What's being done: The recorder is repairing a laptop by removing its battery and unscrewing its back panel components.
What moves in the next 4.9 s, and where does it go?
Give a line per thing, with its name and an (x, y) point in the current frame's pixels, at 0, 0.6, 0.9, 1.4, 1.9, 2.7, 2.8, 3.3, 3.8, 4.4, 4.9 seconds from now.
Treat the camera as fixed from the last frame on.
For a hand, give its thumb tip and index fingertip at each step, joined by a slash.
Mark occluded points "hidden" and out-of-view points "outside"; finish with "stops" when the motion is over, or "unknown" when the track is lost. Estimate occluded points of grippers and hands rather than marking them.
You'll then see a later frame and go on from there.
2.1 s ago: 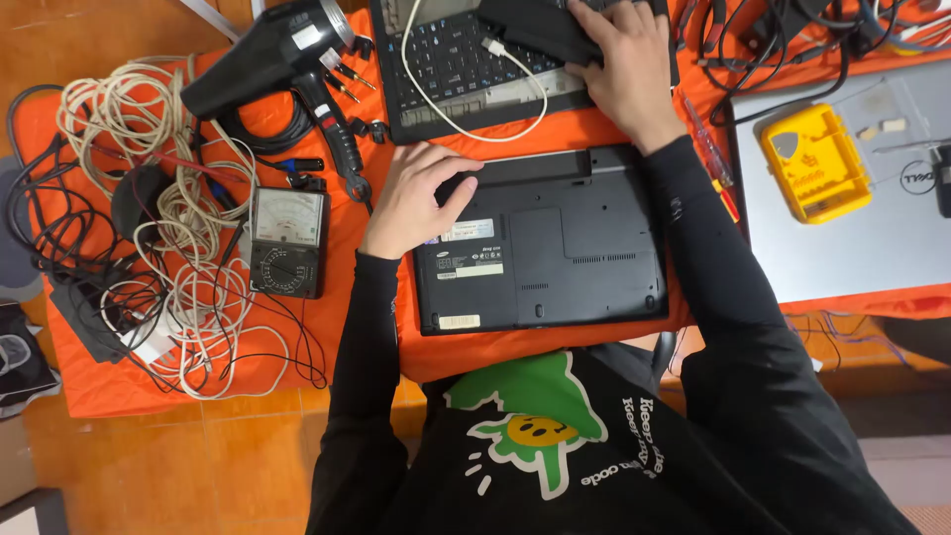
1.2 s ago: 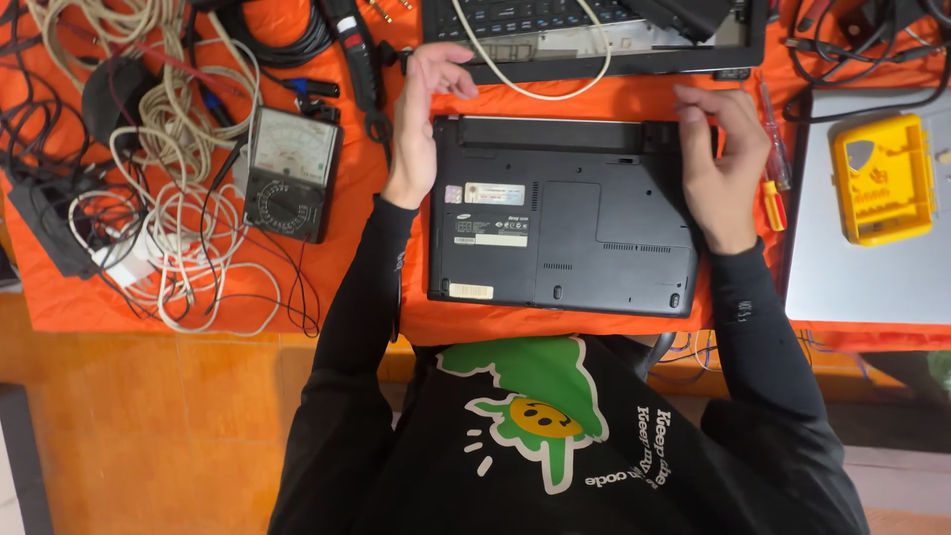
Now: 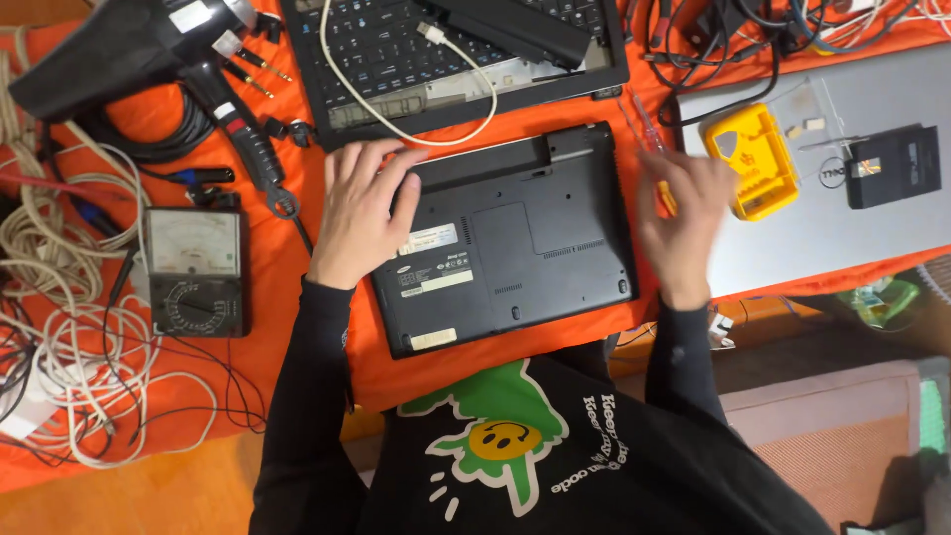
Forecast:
yellow and red screwdriver: (660, 181) (711, 191) (687, 151) (643, 80) (596, 6) (603, 1) outside (598, 2) outside outside outside
left hand: (416, 181)/(422, 154) (372, 138)/(384, 133) (369, 144)/(377, 133) (411, 208)/(383, 158) (425, 194)/(381, 148) (368, 162)/(369, 137) (365, 158)/(369, 137) (389, 183)/(358, 144) (388, 190)/(359, 149) (393, 191)/(369, 155) (384, 195)/(360, 158)
right hand: (646, 173)/(644, 157) (717, 213)/(729, 212) (802, 164)/(806, 163) outside outside outside outside outside outside outside outside

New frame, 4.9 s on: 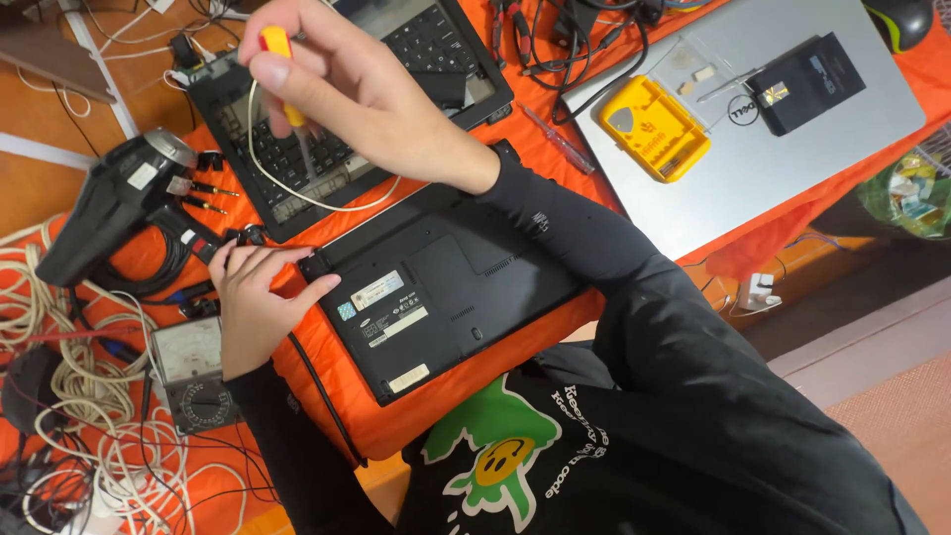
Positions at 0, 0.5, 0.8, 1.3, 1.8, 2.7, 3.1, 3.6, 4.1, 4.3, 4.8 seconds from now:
yellow and red screwdriver: (296, 119) (654, 85) (770, 73) (791, 92) (791, 119) (758, 82) (782, 55) (831, 69) (814, 56) (875, 47) (630, 167)
yellow tool case with clear lid: (654, 129) (654, 129) (654, 129) (655, 128) (640, 141) (634, 130) stops
metal tweezers: (724, 85) (724, 85) (724, 85) (724, 85) (724, 85) (734, 64) (738, 54) (718, 75) stops
small flat black box: (804, 85) (804, 85) (804, 85) (804, 85) (804, 85) (804, 85) (804, 85) (800, 69) (775, 47) stops
right hand: (275, 75)/(264, 71) (699, 14)/(712, 10) (741, 85)/(747, 82) (743, 87)/(759, 87) (736, 131)/(757, 116) (739, 88)/(748, 86) (751, 67)/(767, 64) (779, 61)/(849, 70) (767, 79)/(828, 10) (829, 55)/(857, 15) (568, 150)/(579, 131)

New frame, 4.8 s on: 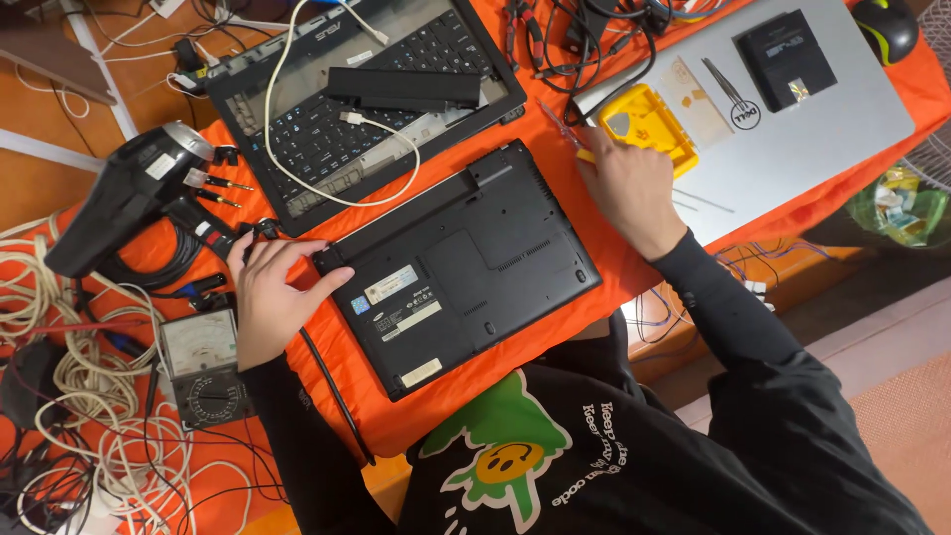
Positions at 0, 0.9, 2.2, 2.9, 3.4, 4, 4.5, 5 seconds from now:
yellow and red screwdriver: (639, 175) (618, 147) (320, 81) (339, 63) (302, 88) (303, 120) (278, 228) (284, 227)
left hand: (347, 272)/(320, 249) (346, 265)/(317, 245) (225, 281)/(201, 274) (123, 294)/(81, 298) (210, 224)/(189, 235) (327, 306)/(298, 247) (338, 308)/(304, 251) (343, 309)/(306, 256)
right hand: (578, 157)/(590, 139) (584, 143)/(609, 122) (270, 11)/(292, 12) outside/(320, 4) (279, 43)/(282, 40) (304, 77)/(310, 79) (264, 222)/(289, 205) (270, 218)/(293, 204)

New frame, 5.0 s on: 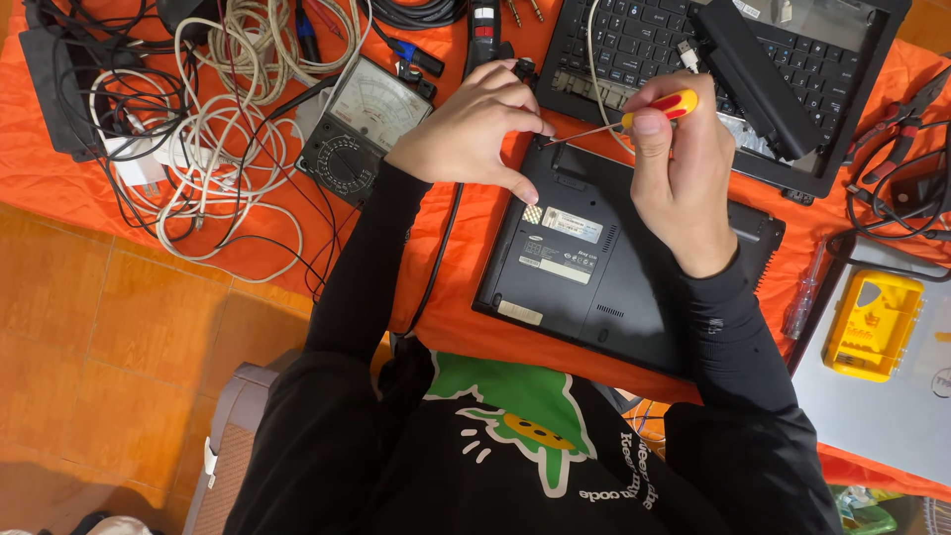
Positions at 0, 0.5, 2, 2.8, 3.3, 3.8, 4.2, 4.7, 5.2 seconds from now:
yellow and red screwdriver: (629, 120) (622, 121) (584, 120) (571, 123) (572, 125) (567, 128) (580, 126) stops
left hand: (531, 209)/(544, 136) (533, 207)/(551, 133) (528, 194)/(524, 133) (531, 184)/(527, 136) (526, 182)/(514, 143) (525, 174)/(520, 132) (527, 176)/(523, 142) (532, 184)/(537, 127) (526, 186)/(525, 135)
right hand: (643, 107)/(650, 109) (611, 124)/(619, 115) (570, 126)/(578, 93) (558, 132)/(550, 102) (554, 141)/(553, 107) (549, 149)/(544, 130) (560, 138)/(557, 99) (574, 127)/(571, 89) (570, 137)/(555, 102)

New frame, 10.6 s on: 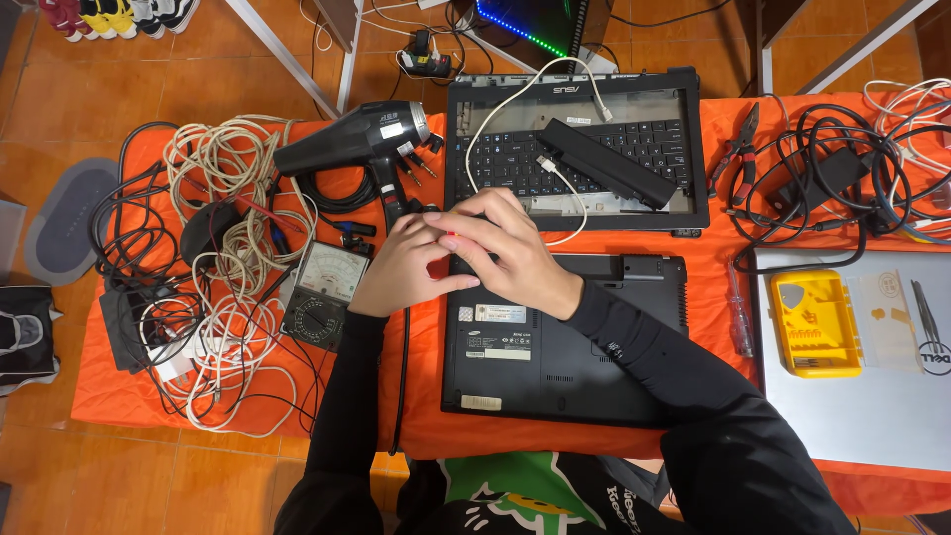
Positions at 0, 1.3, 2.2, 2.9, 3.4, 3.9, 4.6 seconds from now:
yellow and red screwdriver: (452, 235) (453, 234) (457, 234) (451, 236) (448, 233) (456, 229) (467, 222)
left hand: (473, 284)/(460, 243) (474, 284)/(462, 242) (475, 285)/(462, 248) (473, 284)/(461, 247) (473, 281)/(465, 237) (461, 251)/(447, 223) (481, 270)/(469, 234)
right hand: (448, 242)/(434, 217) (451, 242)/(437, 217) (457, 240)/(441, 210) (449, 246)/(434, 218) (451, 237)/(434, 213) (469, 201)/(467, 200) (459, 231)/(454, 207)

